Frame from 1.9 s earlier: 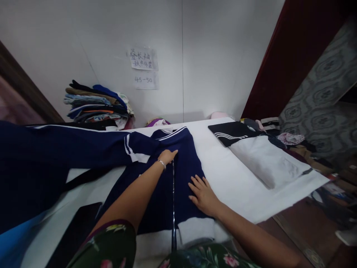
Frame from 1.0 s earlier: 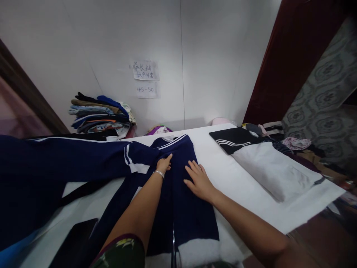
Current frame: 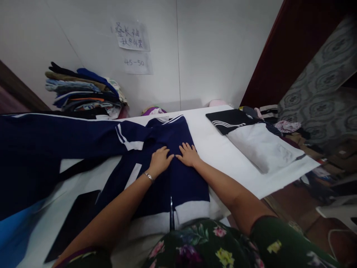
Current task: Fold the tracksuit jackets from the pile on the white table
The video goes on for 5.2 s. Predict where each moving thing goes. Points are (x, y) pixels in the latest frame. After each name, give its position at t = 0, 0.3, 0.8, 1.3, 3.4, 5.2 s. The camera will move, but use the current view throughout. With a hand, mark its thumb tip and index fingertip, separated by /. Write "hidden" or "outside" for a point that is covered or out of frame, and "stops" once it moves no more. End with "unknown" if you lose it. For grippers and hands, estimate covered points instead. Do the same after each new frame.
navy tracksuit jacket with white stripes: (159, 170) (160, 168) (159, 170) (161, 165) (158, 170) (168, 171)
left hand: (172, 155)/(170, 151) (180, 177)/(180, 168) (202, 225)/(199, 202) (193, 201)/(195, 201) (108, 105)/(109, 98) (159, 140)/(154, 143)
right hand: (176, 155)/(179, 146) (183, 162)/(182, 154) (189, 163)/(189, 151) (189, 139)/(192, 133) (179, 155)/(180, 148) unknown

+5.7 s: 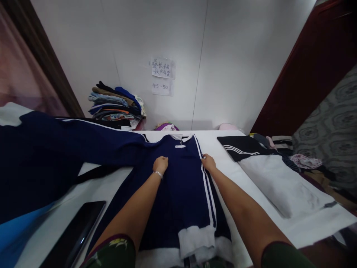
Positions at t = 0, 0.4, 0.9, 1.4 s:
right hand: (203, 157)/(202, 154) (194, 154)/(194, 147) (187, 154)/(191, 150) (197, 191)/(197, 181)

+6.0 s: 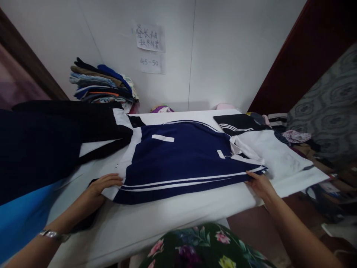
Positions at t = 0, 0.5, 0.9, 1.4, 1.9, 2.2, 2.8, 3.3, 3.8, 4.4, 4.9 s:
navy tracksuit jacket with white stripes: (181, 159) (183, 158) (181, 158) (181, 157) (180, 155) (180, 156) (181, 158) (181, 162) (181, 159) (184, 165) (181, 165)
left hand: (102, 198)/(121, 186) (148, 176)/(150, 168) (148, 179)/(151, 173) (179, 165)/(179, 158) (179, 166)/(178, 157) (180, 166)/(178, 156) (181, 167)/(179, 157) (180, 168)/(179, 158) (182, 167)/(179, 158) (181, 164)/(177, 156) (151, 135)/(154, 131)
right hand: (245, 172)/(249, 168) (233, 166)/(230, 156) (229, 170)/(230, 161) (234, 164)/(234, 155) (219, 157)/(218, 149) (227, 148)/(225, 142) (214, 143)/(212, 140) (191, 121)/(191, 120) (196, 101)/(194, 103) (207, 167)/(204, 154) (202, 128)/(203, 132)

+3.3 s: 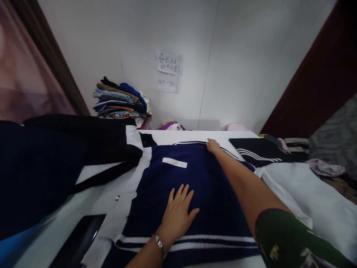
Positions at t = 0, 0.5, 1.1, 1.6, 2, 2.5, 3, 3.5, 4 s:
navy tracksuit jacket with white stripes: (195, 195) (198, 194) (202, 205) (198, 205) (203, 197) (202, 207) (205, 211) (199, 208) (196, 200)
left hand: (196, 209)/(194, 191) (199, 209)/(195, 192) (199, 205)/(193, 189) (163, 158)/(167, 153) (161, 149)/(159, 148) (151, 187)/(160, 183) (143, 172)/(150, 166) (138, 198)/(147, 195) (137, 199)/(145, 191)
right hand: (207, 143)/(206, 141) (217, 123)/(214, 125) (234, 213)/(228, 191) (228, 158)/(228, 162) (286, 109)/(280, 110) (319, 211)/(320, 208) (346, 203)/(331, 198) (291, 182)/(290, 172) (264, 171)/(261, 166)

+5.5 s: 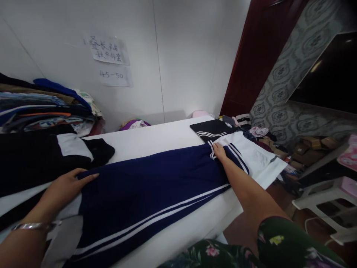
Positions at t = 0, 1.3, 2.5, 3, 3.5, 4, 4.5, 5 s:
left hand: (100, 174)/(92, 176) (92, 176)/(89, 179) (105, 204)/(110, 198) (114, 198)/(115, 191) (113, 207)/(124, 199) (115, 207)/(125, 199) stops
right hand: (214, 144)/(211, 145) (207, 144)/(206, 141) (192, 173)/(185, 172) (193, 175)/(183, 174) (197, 166)/(193, 161) (214, 154)/(212, 150) (214, 152)/(211, 149) (195, 157)/(196, 153)

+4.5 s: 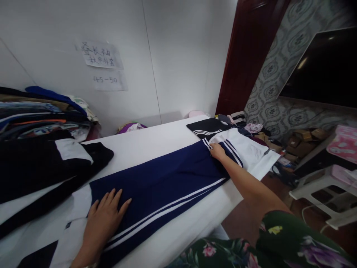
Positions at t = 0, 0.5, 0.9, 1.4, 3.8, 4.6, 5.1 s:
navy tracksuit jacket with white stripes: (159, 186) (159, 185) (159, 186) (161, 186) (162, 185) (161, 185) (157, 196)
left hand: (117, 208)/(127, 200) (118, 208)/(127, 200) (120, 207)/(127, 201) (114, 177)/(112, 174) unknown
right hand: (211, 149)/(208, 146) (193, 154)/(194, 150) (194, 147)/(195, 144) (200, 147)/(196, 142) (233, 154)/(236, 146) (240, 149)/(240, 145) (205, 176)/(213, 182)

